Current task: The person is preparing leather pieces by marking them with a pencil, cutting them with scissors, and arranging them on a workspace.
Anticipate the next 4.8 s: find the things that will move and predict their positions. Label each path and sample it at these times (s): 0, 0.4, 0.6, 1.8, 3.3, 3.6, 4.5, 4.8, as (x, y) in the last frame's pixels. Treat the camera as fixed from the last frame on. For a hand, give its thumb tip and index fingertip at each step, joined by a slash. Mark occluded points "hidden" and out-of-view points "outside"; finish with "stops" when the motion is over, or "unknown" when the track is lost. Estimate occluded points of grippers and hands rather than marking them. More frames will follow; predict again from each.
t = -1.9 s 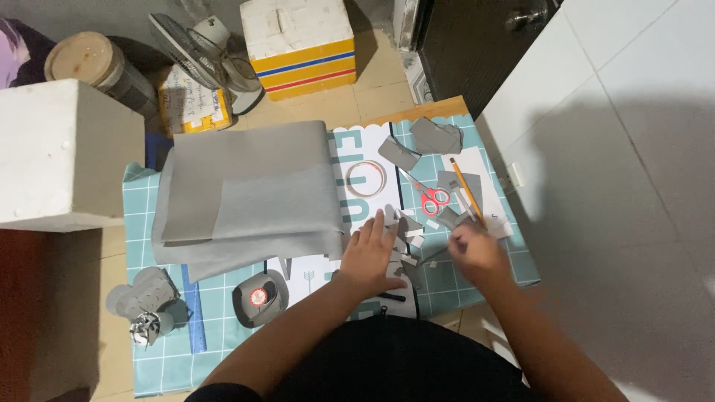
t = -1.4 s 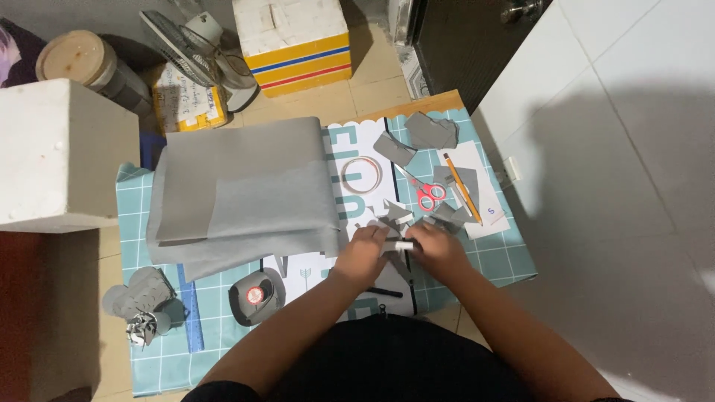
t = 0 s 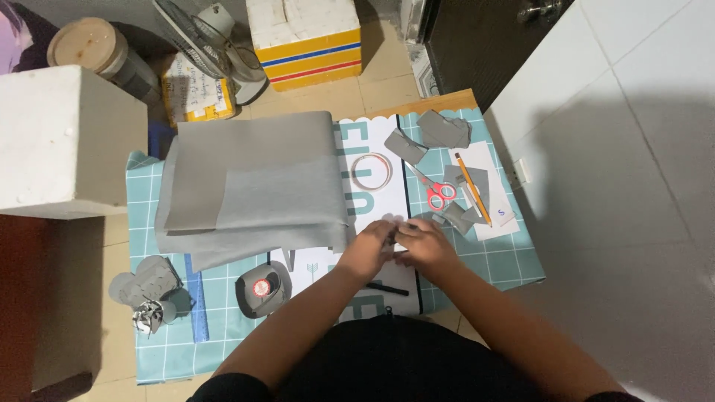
small cup of scraps: (151, 316) (151, 316) (151, 316) (151, 316) hidden hidden (123, 323) (144, 315)
bunch of gray and white scraps: (395, 240) (393, 247) (393, 247) (374, 242) (185, 288) (132, 305) (128, 318) (150, 313)
left hand: (394, 253)/(396, 223) (391, 245)/(392, 243) (389, 242)/(389, 245) (385, 249)/(378, 246) (188, 285)/(187, 286) (136, 304)/(129, 309) (122, 330)/(130, 320) (139, 326)/(145, 323)
right hand: (393, 261)/(389, 234) (393, 253)/(393, 251) (395, 249)/(396, 252) (377, 247)/(385, 227) (181, 295)/(196, 274) (134, 309)/(141, 290) (143, 318)/(143, 316) (153, 330)/(169, 325)

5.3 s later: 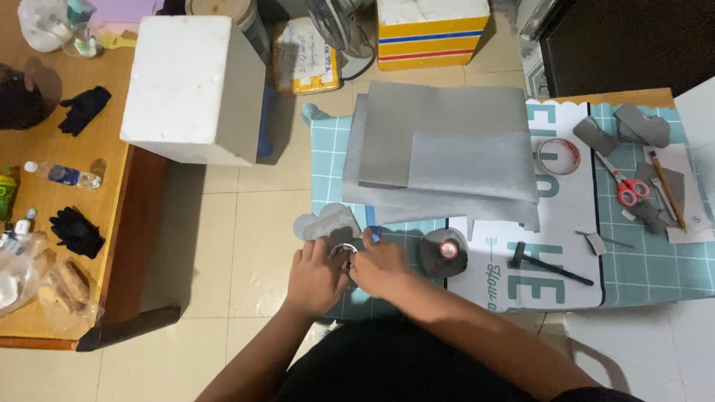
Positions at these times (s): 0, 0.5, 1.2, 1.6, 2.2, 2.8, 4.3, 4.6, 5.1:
small cup of scraps: (344, 257) (348, 254) (347, 253) (349, 255) (347, 255) (344, 251) (404, 241) (510, 222) (611, 237)
left hand: (344, 272)/(344, 255) (358, 267)/(345, 261) (349, 252)/(339, 260) (343, 258)/(340, 255) (352, 261)/(347, 260) (351, 256)/(337, 254) (397, 253)/(401, 240) (483, 237)/(489, 221) (575, 253)/(575, 238)
right hand: (351, 271)/(365, 268) (356, 258)/(354, 260) (374, 274)/(359, 265) (364, 270)/(353, 265) (379, 258)/(379, 251) (352, 253)/(358, 260) (404, 258)/(399, 240) (500, 240)/(495, 223) (586, 253)/(585, 239)

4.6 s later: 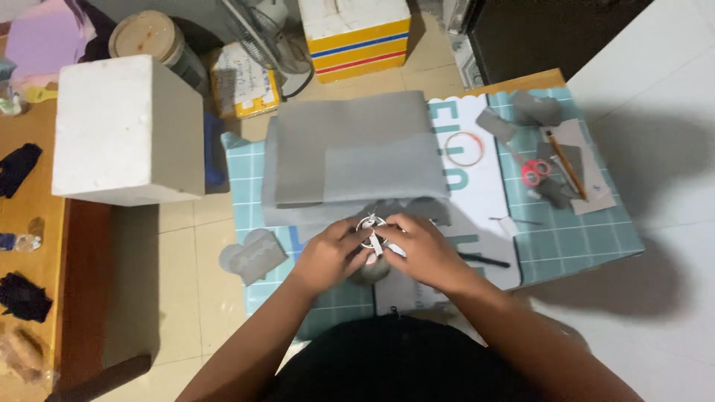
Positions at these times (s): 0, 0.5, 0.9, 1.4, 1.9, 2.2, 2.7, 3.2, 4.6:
small cup of scraps: (372, 234) (462, 234) (469, 227) (479, 232) (475, 231) (477, 230) (483, 231) (484, 231) (473, 229)
small white rectangular piece: (508, 226) (508, 226) (503, 227) (496, 228) (509, 224) (544, 215) (551, 206) stops
thin gray leather strip: (526, 221) (526, 221) (526, 221) (526, 221) (526, 221) (526, 221) (508, 222) (505, 217) (487, 231)
left hand: (367, 249)/(370, 233) (463, 248)/(461, 234) (469, 245)/(469, 228) (477, 247)/(478, 230) (480, 238)/(470, 240) (477, 239)/(472, 237) (478, 236)/(475, 233) (477, 236)/(471, 226) (482, 247)/(478, 237)
right hand: (385, 249)/(377, 234) (471, 247)/(468, 233) (505, 236)/(496, 221) (508, 226)/(506, 219) (518, 226)/(517, 220) (552, 208)/(551, 195) (521, 230)/(519, 225) (515, 230)/(516, 233) (483, 235)/(479, 234)

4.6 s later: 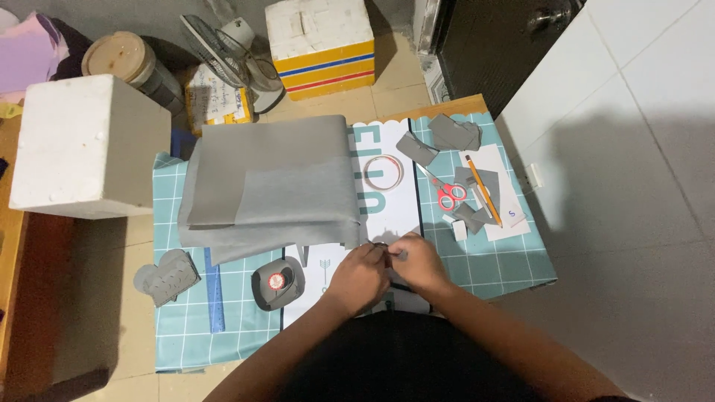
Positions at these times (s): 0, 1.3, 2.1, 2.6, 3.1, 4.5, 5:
left hand: (388, 271)/(386, 260) (384, 269)/(381, 269) (376, 266)/(378, 259) (373, 257)/(374, 257) (369, 256)/(366, 255) (370, 264)/(373, 260) (366, 275)/(373, 265)
right hand: (390, 258)/(388, 257) (423, 241)/(421, 239) (386, 266)/(394, 266) (390, 257)/(388, 255) (388, 258)/(383, 245) (390, 252)/(389, 239) (391, 250)/(393, 254)

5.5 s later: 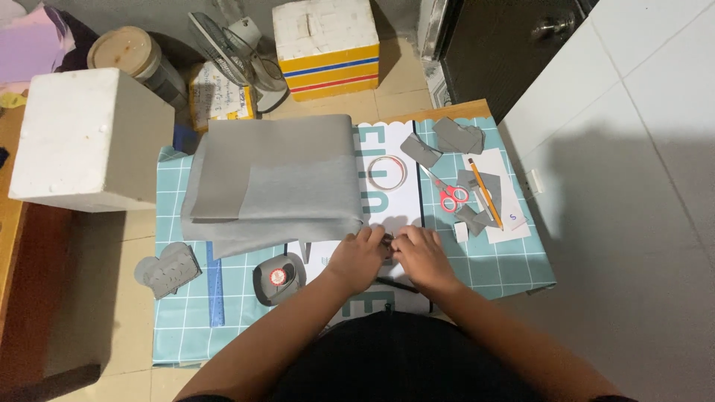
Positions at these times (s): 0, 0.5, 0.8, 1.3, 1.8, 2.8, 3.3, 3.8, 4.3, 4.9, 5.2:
small cup of scraps: (387, 246) (384, 245) (383, 246) (385, 247) (386, 246) (382, 252) (384, 248) (318, 227) (318, 232) (396, 242) (390, 233)
left hand: (376, 260)/(373, 256) (368, 263)/(380, 249) (371, 264)/(380, 240) (378, 263)/(382, 235) (378, 270)/(385, 254) (382, 267)/(379, 257) (385, 261)/(384, 252) (325, 240)/(318, 236) (325, 246)/(318, 241) (398, 256)/(393, 244) (395, 247)/(390, 237)
right hand: (395, 252)/(398, 250) (387, 262)/(388, 252) (388, 255)/(390, 253) (408, 251)/(400, 246) (433, 247)/(427, 235) (415, 190)/(409, 192) (419, 186)/(413, 196) (396, 245)/(401, 212) (416, 225)/(418, 201) (485, 229)/(530, 205) (487, 217)/(529, 198)

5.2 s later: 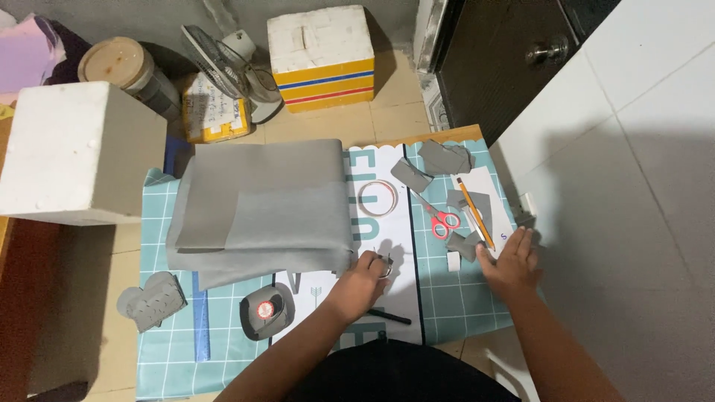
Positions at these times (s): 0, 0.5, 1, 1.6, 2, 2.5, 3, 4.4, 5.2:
small cup of scraps: (382, 266) (378, 256) (376, 246) (377, 255) (365, 268) (338, 277) (259, 298) (140, 347) (126, 352)
left hand: (386, 281)/(382, 269) (384, 270)/(376, 264) (382, 260)/(373, 254) (381, 268)/(374, 258) (365, 283)/(360, 271) (340, 297)/(335, 283) (269, 310)/(248, 295) (160, 366)/(134, 341) (216, 330)/(215, 323)
right hand: (480, 251)/(523, 231) (477, 235)/(519, 218) (475, 220)/(515, 203) (476, 222)/(515, 204) (476, 229)/(514, 211) (444, 245)/(464, 217) (332, 288)/(331, 262) (225, 336)/(218, 312) (261, 342)/(263, 320)

